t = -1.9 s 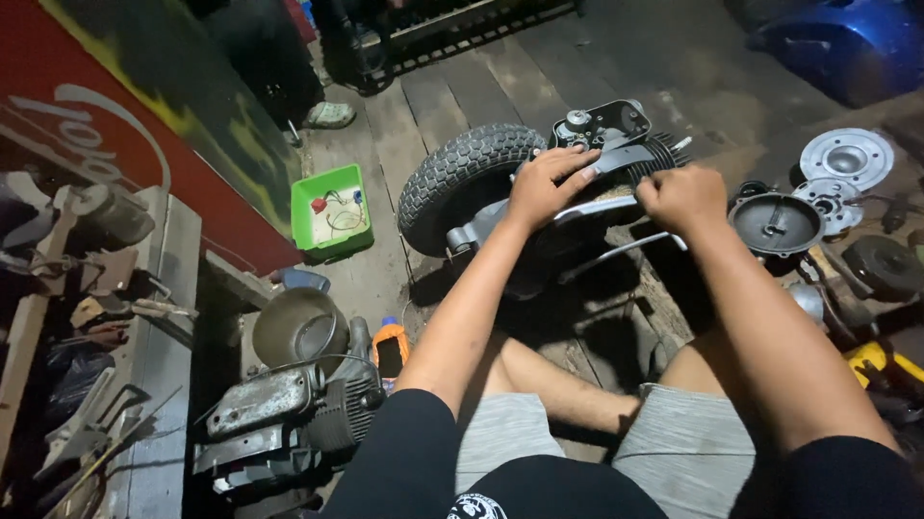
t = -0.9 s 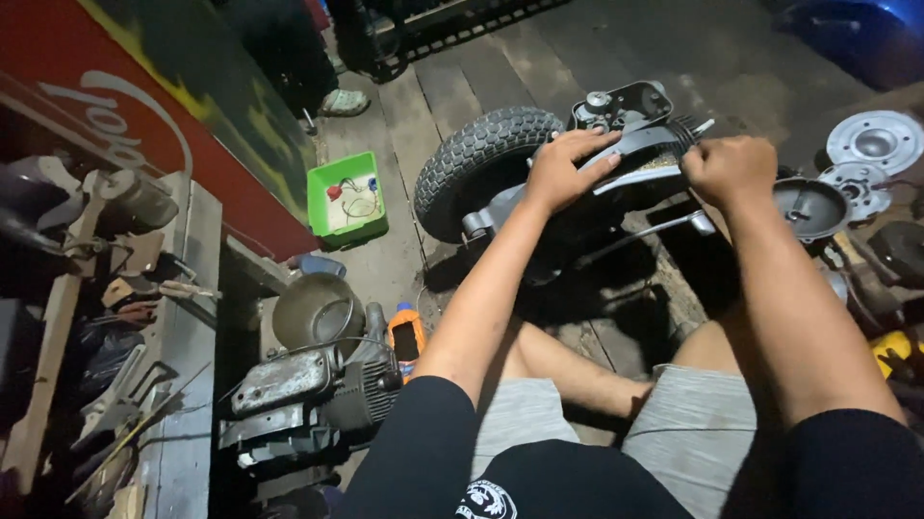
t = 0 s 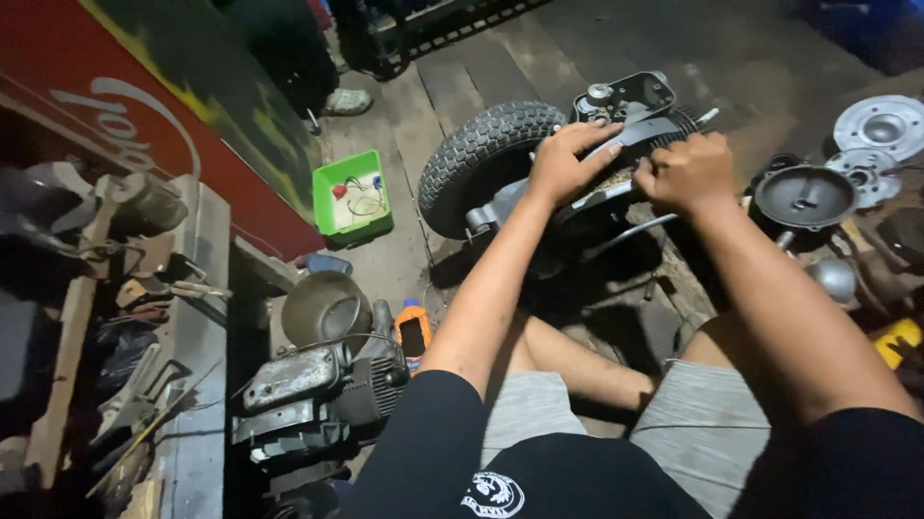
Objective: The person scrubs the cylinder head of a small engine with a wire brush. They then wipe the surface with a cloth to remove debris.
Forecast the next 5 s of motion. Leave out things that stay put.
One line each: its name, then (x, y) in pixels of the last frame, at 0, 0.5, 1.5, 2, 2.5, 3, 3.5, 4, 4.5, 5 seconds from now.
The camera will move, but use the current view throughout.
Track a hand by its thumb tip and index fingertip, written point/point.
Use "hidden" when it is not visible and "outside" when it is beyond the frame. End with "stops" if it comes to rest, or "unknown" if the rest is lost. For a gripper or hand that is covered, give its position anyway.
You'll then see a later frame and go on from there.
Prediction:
wire brush with red handle: (630, 186) (661, 170) (633, 189) (663, 168) (636, 187) (662, 166) (640, 182) (632, 186) (682, 160) (678, 164)
right hand: (644, 164)/(657, 161) (683, 148)/(694, 158) (650, 165)/(659, 167) (683, 147)/(693, 149) (653, 166)/(662, 166) (685, 142)/(690, 150) (665, 157)/(670, 166) (647, 151)/(661, 161) (712, 133)/(724, 160) (696, 141)/(719, 168)

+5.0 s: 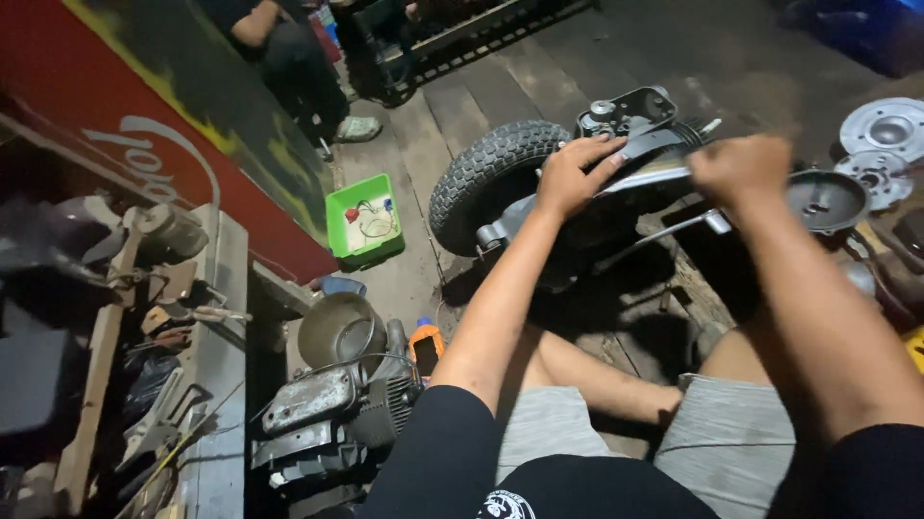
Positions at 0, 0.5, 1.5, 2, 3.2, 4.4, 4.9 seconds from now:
wire brush with red handle: (681, 172) (779, 156) (650, 136) (681, 124) (650, 148) (666, 133) (651, 142)
left hand: (618, 157)/(624, 138) (612, 156)/(618, 132) (544, 137)/(561, 122) (515, 138)/(556, 124) (517, 141)/(572, 136) stops
right hand: (697, 149)/(722, 174) (802, 137)/(833, 161) (656, 103)/(672, 121) (698, 101)/(704, 114) (660, 120)/(681, 130) (682, 109)/(706, 121) (661, 117)/(684, 128)

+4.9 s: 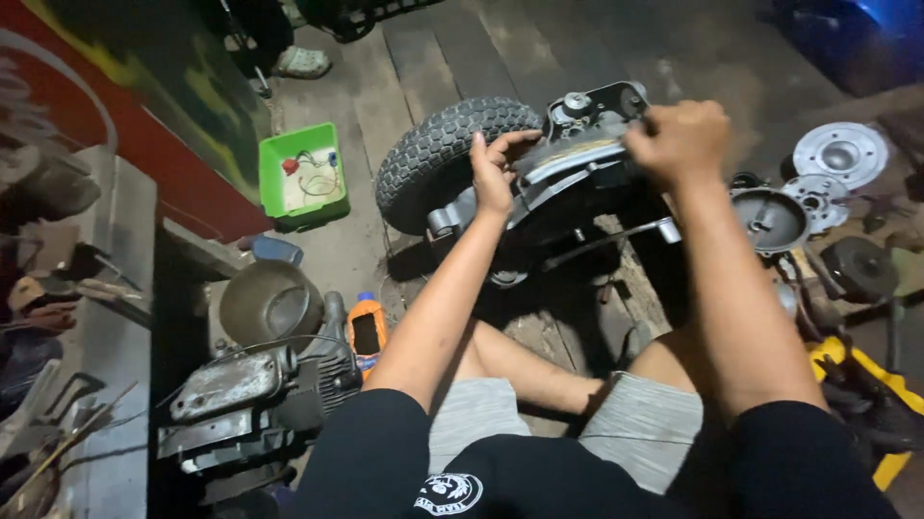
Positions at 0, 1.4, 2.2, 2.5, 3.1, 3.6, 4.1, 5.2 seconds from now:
wire brush with red handle: (618, 147) (619, 145) (613, 148) (608, 153) (630, 143) (614, 149) (627, 140) (643, 138)
right hand: (632, 122)/(653, 136) (641, 116)/(657, 143) (630, 124)/(644, 133) (624, 125)/(648, 142) (644, 117)/(662, 134) (626, 119)/(653, 142) (648, 117)/(668, 134) (662, 116)/(674, 120)

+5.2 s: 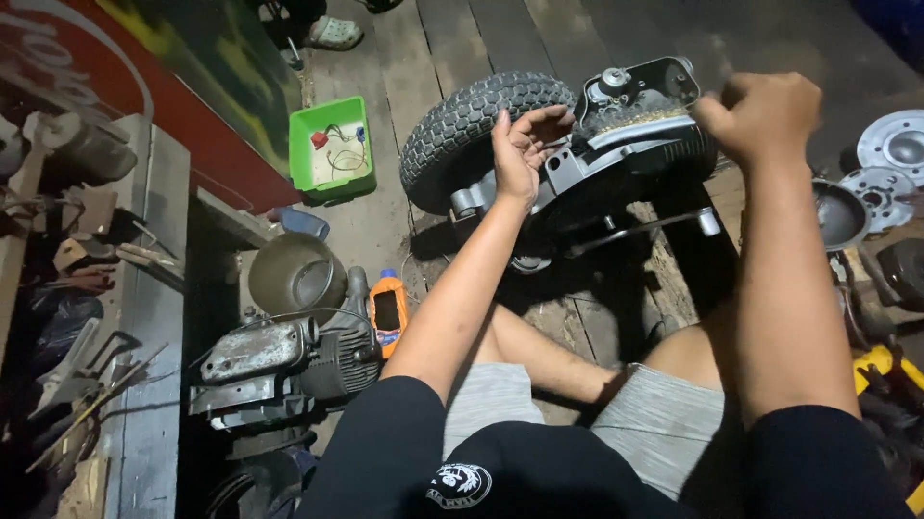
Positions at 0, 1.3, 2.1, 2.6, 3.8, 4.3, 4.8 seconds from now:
wire brush with red handle: (683, 121) (638, 140) (659, 127) (656, 131) (670, 136) stops
left hand: (504, 113)/(561, 110) (498, 114)/(562, 114) (498, 114)/(559, 111) (495, 113)/(558, 107) (562, 126)/(564, 109) (579, 147)/(583, 130) (568, 131)/(571, 115)
right hand: (706, 97)/(719, 102) (660, 112)/(688, 133) (673, 94)/(704, 123) (674, 114)/(699, 120) (840, 84)/(846, 89) unknown

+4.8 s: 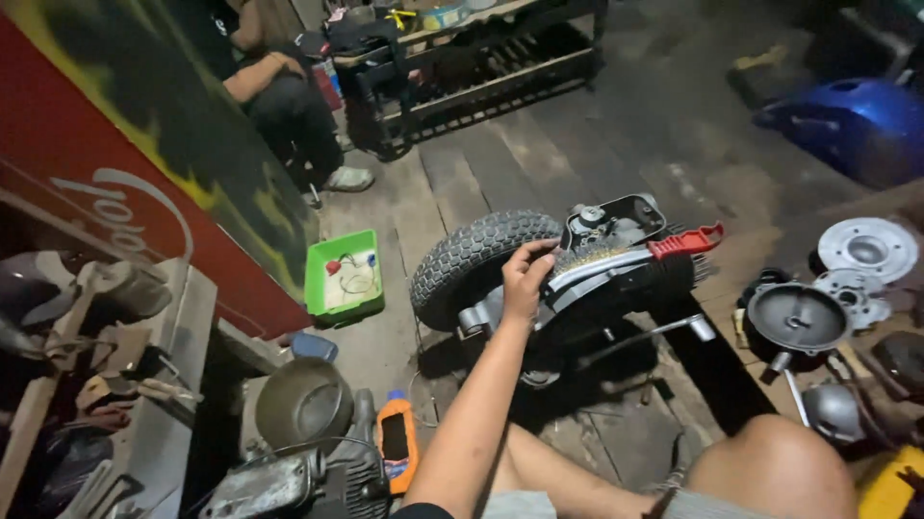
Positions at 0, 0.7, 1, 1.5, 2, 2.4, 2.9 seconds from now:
wire brush with red handle: (638, 254) (633, 247) (646, 241) (652, 241) (618, 257) (628, 257) (644, 253)
left hand: (551, 254)/(552, 241) (519, 246)/(549, 232) stops

